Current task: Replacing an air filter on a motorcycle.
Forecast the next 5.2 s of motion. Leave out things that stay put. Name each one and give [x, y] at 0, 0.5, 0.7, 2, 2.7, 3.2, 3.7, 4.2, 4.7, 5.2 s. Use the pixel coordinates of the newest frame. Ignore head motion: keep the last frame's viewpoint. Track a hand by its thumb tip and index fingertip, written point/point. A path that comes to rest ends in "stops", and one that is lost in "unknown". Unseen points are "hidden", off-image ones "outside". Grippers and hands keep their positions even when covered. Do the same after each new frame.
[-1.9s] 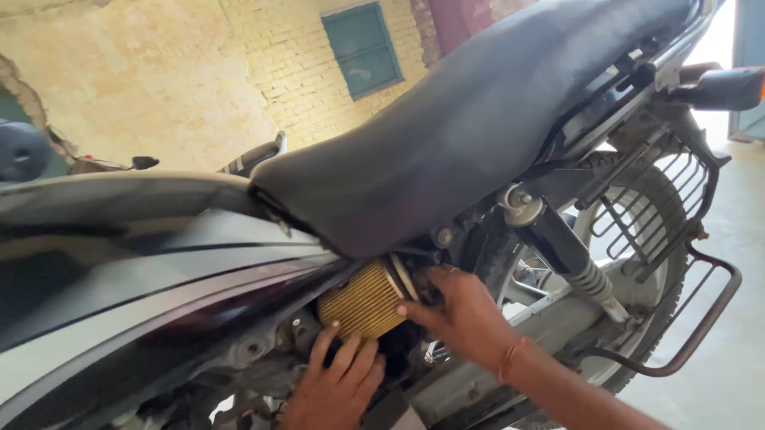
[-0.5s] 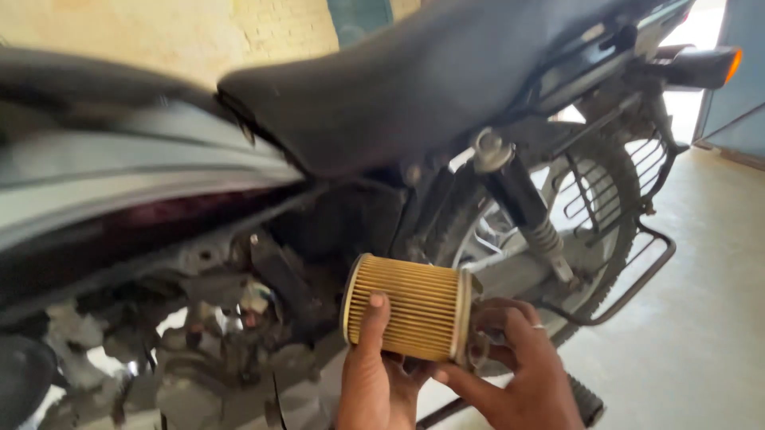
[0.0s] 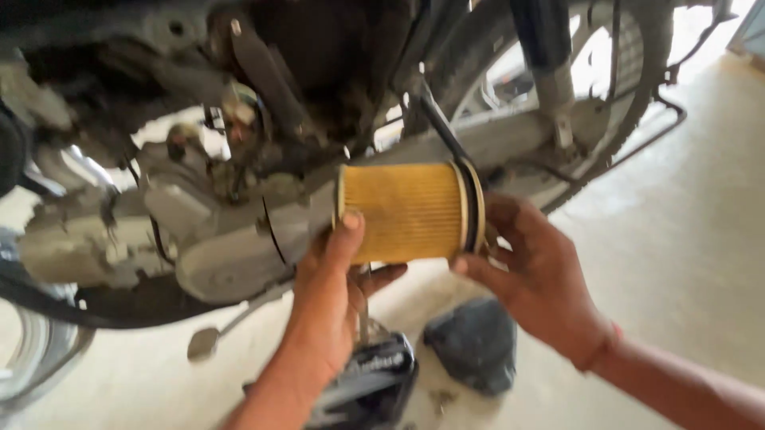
yellow pleated air filter: [402, 214] [384, 247] [395, 249] [393, 266] [350, 270] [353, 270] [364, 290] [429, 419] outside [440, 320]
round gold metal end cap: [476, 213] [454, 270] [460, 272] [500, 298] [506, 293] [540, 305] [552, 291] [544, 411] outside outside
perforated metal filter core: hidden hidden hidden hidden [402, 251] [395, 261] [402, 290] [472, 428] outside [495, 310]
left hand: [344, 214]/[370, 215] [338, 238]/[363, 229] [335, 237]/[369, 232] [360, 236]/[334, 237] [291, 252]/[333, 255] [279, 248]/[333, 247] [289, 250]/[350, 253] [371, 374]/[406, 379] [397, 393]/[427, 410] [396, 303]/[413, 306]
right hand: [460, 264]/[473, 211] [445, 284]/[442, 230] [452, 279]/[443, 239] [484, 256]/[454, 274] [500, 237]/[465, 257] [537, 216]/[477, 239] [553, 190]/[497, 221] [547, 418]/[549, 407] outside [524, 336]/[490, 288]

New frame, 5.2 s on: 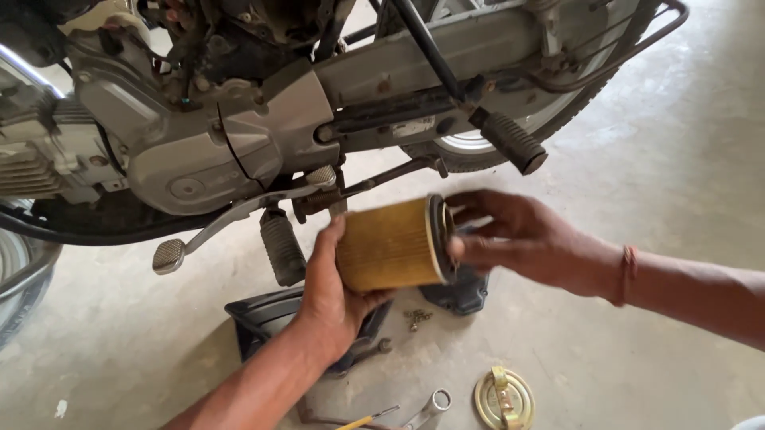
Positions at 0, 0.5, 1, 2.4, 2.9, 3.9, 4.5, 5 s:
yellow pleated air filter: [390, 245] [380, 222] [393, 227] [346, 230] [354, 223] stops
perforated metal filter core: [447, 234] [441, 218] [461, 223] [439, 217] [444, 212] [445, 210] [448, 206] [448, 205]
left hand: [339, 224]/[366, 234] [315, 196]/[355, 208] [333, 188]/[358, 209] [286, 197]/[318, 205] [300, 191]/[328, 205] [283, 196]/[314, 207] [292, 191]/[316, 202] [294, 190]/[320, 199]
right hand: [461, 247]/[440, 210] [457, 202]/[430, 193] [473, 200]/[440, 196] [487, 191]/[458, 195] [482, 180]/[457, 189] [498, 175]/[470, 191] [498, 167]/[474, 184] [494, 165]/[475, 183]

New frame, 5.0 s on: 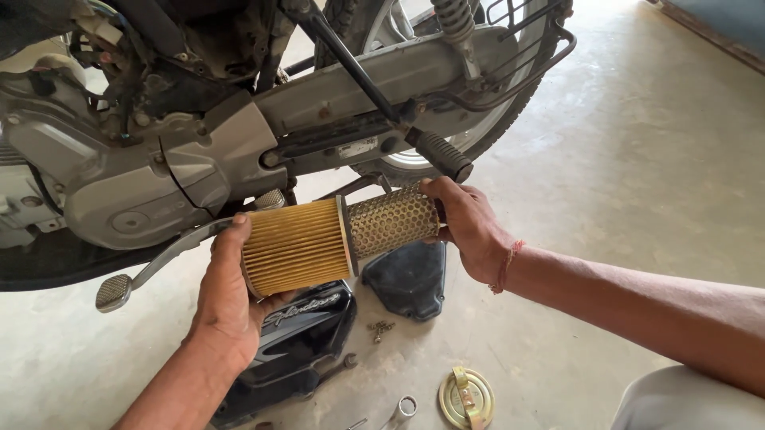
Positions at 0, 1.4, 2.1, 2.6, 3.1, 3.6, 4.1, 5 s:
yellow pleated air filter: [296, 246] [297, 273] [311, 291] [311, 294] [306, 293] [297, 294] [307, 291] [307, 297]
perforated metal filter core: [392, 221] [367, 220] [392, 283] [382, 269] [368, 271] [366, 273] [353, 268] [317, 296]
left hand: [238, 219]/[267, 226] [240, 252]/[295, 275] [261, 255]/[298, 276] [258, 267]/[300, 287] [256, 264]/[299, 287] [245, 274]/[289, 287] [251, 267]/[296, 282] [247, 269]/[301, 267]
right hand: [428, 181]/[414, 199] [415, 206]/[386, 161] [384, 301]/[380, 267] [411, 296]/[363, 233] [382, 308]/[353, 232] [377, 222]/[374, 215] [369, 315]/[345, 234] [343, 331]/[328, 278]

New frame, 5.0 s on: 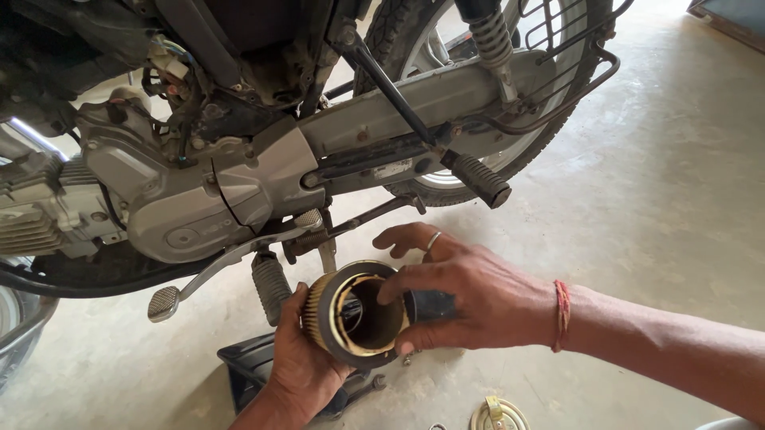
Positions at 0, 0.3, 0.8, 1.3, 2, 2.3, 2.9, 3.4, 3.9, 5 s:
yellow pleated air filter: [356, 315] [349, 300] [362, 311] [429, 288] [341, 273] [326, 267] [313, 285] [336, 298] [250, 269] [412, 375]
perforated metal filter core: [366, 314] [388, 295] [406, 303] [419, 295] [437, 285] [425, 252] [409, 290] [431, 343] [434, 301] [489, 340]
left hand: [301, 285]/[350, 285] [297, 278]/[339, 282] [306, 293]/[344, 298] [451, 295]/[386, 204] [282, 243]/[300, 254] [258, 242]/[294, 252] [244, 250]/[290, 257] [270, 244]/[311, 260] [159, 258]/[217, 254] [364, 324]/[398, 343]
right hand: [404, 358]/[388, 302] [405, 347]/[409, 266] [397, 343]/[406, 259] [455, 256]/[417, 274] [450, 228]/[441, 265] [427, 241]/[443, 210] [452, 280]/[426, 204] [431, 322]/[438, 311] [436, 361]/[418, 258] [484, 364]/[491, 315]

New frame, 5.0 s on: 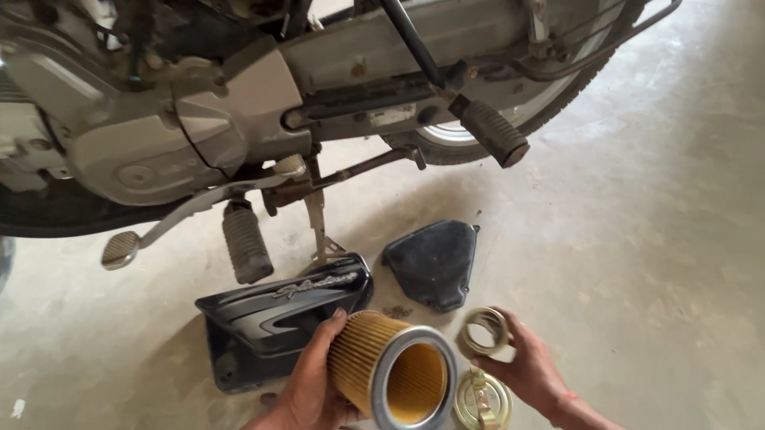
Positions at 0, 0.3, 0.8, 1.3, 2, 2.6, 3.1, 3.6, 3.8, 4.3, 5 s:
yellow pleated air filter: [390, 371] [381, 370] [404, 377] [410, 409] [437, 429] outside stops
round gold metal end cap: [483, 400] [483, 400] [483, 400] [483, 400] [483, 400] [483, 400] [483, 400] [490, 385] [489, 385] [495, 383] [446, 410]
perforated metal filter core: [483, 333] [449, 330] [439, 322] stops
left hand: [337, 310]/[377, 332] [336, 313]/[373, 332] [358, 330]/[394, 352] [368, 370]/[389, 389] [383, 386]/[377, 400] [382, 383]/[378, 400] [381, 382]/[376, 399] [379, 380]/[375, 398] [379, 378]/[373, 394] [436, 378]/[424, 363] [434, 382]/[412, 391]
right hand: [474, 358]/[488, 305] [443, 355]/[451, 301] [477, 421]/[479, 390] [463, 383]/[451, 372] [467, 426]/[470, 382] outside/[465, 405] [473, 417]/[474, 346] [491, 429]/[479, 364] [488, 424]/[480, 363] [535, 358]/[493, 370] [489, 382]/[458, 382]

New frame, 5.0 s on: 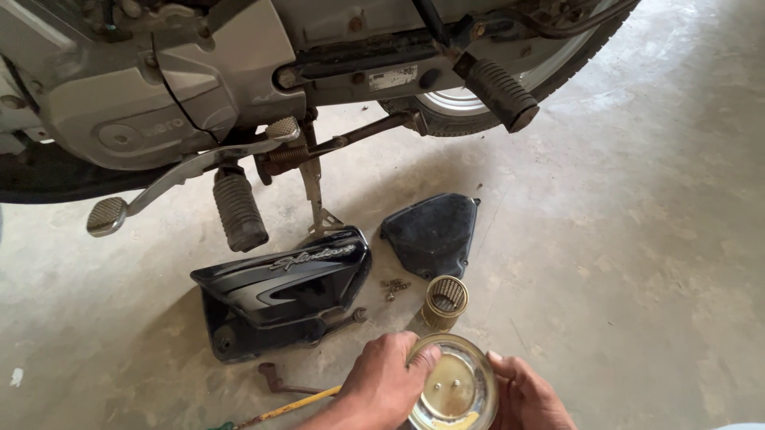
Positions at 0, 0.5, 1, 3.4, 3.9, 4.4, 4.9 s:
round gold metal end cap: [449, 383] [442, 381] [444, 367] hidden hidden hidden hidden
left hand: [437, 354]/[415, 364] [428, 376]/[429, 359] [432, 374]/[422, 349] [363, 159]/[370, 159] [278, 67]/outside outside [322, 10]/[303, 1]
right hand: [495, 358]/[462, 357] [492, 355]/[456, 352] [496, 357]/[464, 342] [468, 150]/[462, 124] [458, 170]/[491, 132] [499, 146]/[502, 122] [488, 157]/[491, 130]

